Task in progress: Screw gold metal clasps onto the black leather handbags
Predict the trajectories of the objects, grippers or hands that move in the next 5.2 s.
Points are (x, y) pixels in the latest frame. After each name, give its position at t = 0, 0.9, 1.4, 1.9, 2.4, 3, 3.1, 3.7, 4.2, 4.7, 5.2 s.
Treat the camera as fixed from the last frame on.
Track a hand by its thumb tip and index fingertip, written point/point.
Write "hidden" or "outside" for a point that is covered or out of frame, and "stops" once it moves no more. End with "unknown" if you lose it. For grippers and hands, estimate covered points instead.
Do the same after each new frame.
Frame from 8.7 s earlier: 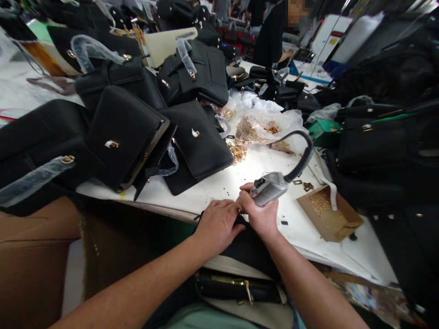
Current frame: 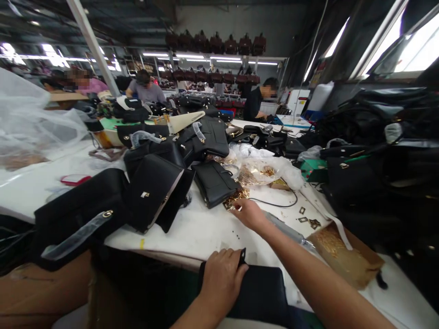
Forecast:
black leather handbag: (250, 300) (239, 298) (243, 315) (247, 319) (247, 317) (245, 316) (244, 316) (244, 320) (239, 309) (241, 314) (245, 323)
gold metal clasp: hidden (232, 200) (243, 245) (243, 250) (242, 249) (242, 249) (242, 249) (241, 249) (241, 248) (241, 246) (242, 250)
left hand: (242, 266)/(242, 258) (235, 251)/(236, 264) (239, 251)/(241, 253) (240, 251)/(241, 248) (239, 251)/(242, 250) (239, 248)/(242, 249) (240, 249)/(241, 249) (240, 259)/(243, 251) (238, 259)/(242, 250) (238, 261)/(244, 251) (239, 262)/(246, 252)
right hand: (235, 210)/(234, 210) (231, 206)/(231, 209) (246, 247)/(245, 254) (248, 253)/(244, 256) (243, 249)/(242, 254) (244, 247)/(244, 253) (245, 246)/(245, 253) (245, 256)/(242, 245) (244, 259)/(238, 244) stops

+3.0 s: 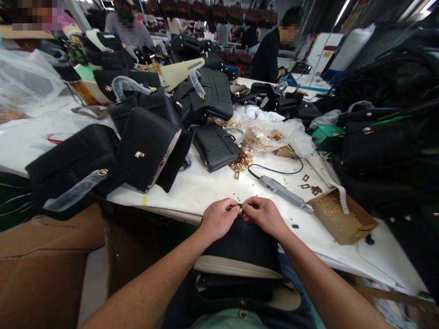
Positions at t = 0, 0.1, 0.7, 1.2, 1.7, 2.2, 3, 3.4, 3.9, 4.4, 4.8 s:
left hand: (238, 208)/(240, 210) (239, 209)/(240, 210) (238, 218)/(242, 211) (237, 218)/(241, 210) (237, 219)/(242, 211) (237, 220)/(244, 212) (238, 215)/(241, 205) (242, 221)/(246, 220) (240, 224)/(246, 218) (242, 223)/(245, 220) (242, 226)/(244, 222)
right hand: (243, 208)/(243, 213) (244, 207)/(244, 213) (244, 216)/(241, 206) (243, 218)/(237, 205) (244, 220)/(237, 206) (244, 220)/(238, 206) (244, 211)/(241, 207) (246, 208)/(245, 205) (246, 207)/(243, 204) (248, 211)/(245, 212) (249, 211)/(248, 213)

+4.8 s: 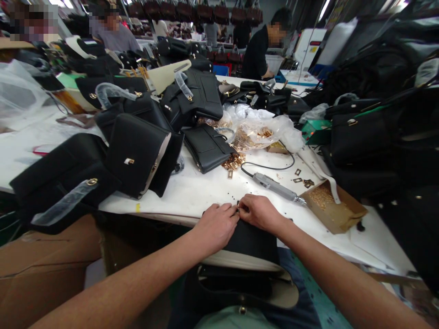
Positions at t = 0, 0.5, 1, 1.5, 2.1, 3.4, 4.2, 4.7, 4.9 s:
black leather handbag: (244, 259) (244, 258) (243, 257) (244, 243) (247, 242) (242, 257) (241, 253) stops
gold clasp backing plate: hidden hidden hidden hidden (292, 178) (246, 201) (239, 205) stops
right hand: (244, 210)/(243, 212) (244, 210)/(247, 211) (244, 209)/(244, 209) (274, 190)/(272, 190) (296, 181)/(299, 178) (243, 198)/(243, 193) (240, 199)/(239, 199) stops

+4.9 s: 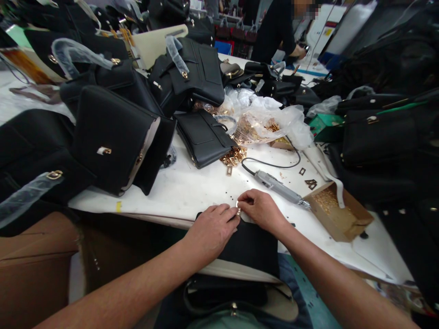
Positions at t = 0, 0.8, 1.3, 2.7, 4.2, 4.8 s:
grey electric screwdriver: (279, 187) (279, 187) (276, 182) (324, 147) (284, 188) (287, 185)
black leather handbag: (239, 263) (240, 262) (243, 251) (248, 244) (236, 267) (237, 267)
left hand: (236, 229)/(241, 220) (236, 229)/(243, 217) (237, 229)/(243, 216) (234, 228)/(244, 214) (245, 228)/(245, 218) (246, 232)/(245, 216)
right hand: (241, 203)/(238, 203) (244, 203)/(242, 207) (268, 190)/(268, 183) (308, 141)/(308, 151) (268, 179)/(269, 191) (271, 176)/(272, 187)

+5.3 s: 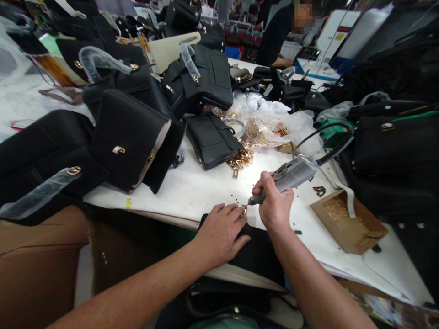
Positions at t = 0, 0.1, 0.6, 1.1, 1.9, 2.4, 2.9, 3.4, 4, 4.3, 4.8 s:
grey electric screwdriver: (285, 179) (283, 179) (275, 181) (259, 180) (337, 158) (338, 166) (291, 193) (291, 194) (292, 195) (289, 195) (287, 195)
black leather handbag: (241, 269) (241, 268) (241, 267) (247, 264) (248, 252) (250, 259) (241, 271) stops
left hand: (250, 239)/(249, 220) (250, 239)/(249, 219) (250, 238)/(249, 219) (248, 236)/(249, 220) (243, 232)/(249, 218) (247, 233)/(249, 220) (251, 233)/(251, 222) (247, 230)/(249, 223) (248, 233)/(250, 216) (247, 233)/(250, 206) (247, 233)/(250, 206)
right hand: (264, 173)/(264, 183) (261, 173)/(262, 183) (249, 180)/(252, 193) (238, 182)/(244, 189) (321, 149)/(319, 155) (318, 157)/(312, 165) (264, 193)/(264, 197) (265, 191)/(264, 197) (267, 192)/(265, 199) (265, 191)/(263, 199) (263, 192)/(262, 198)

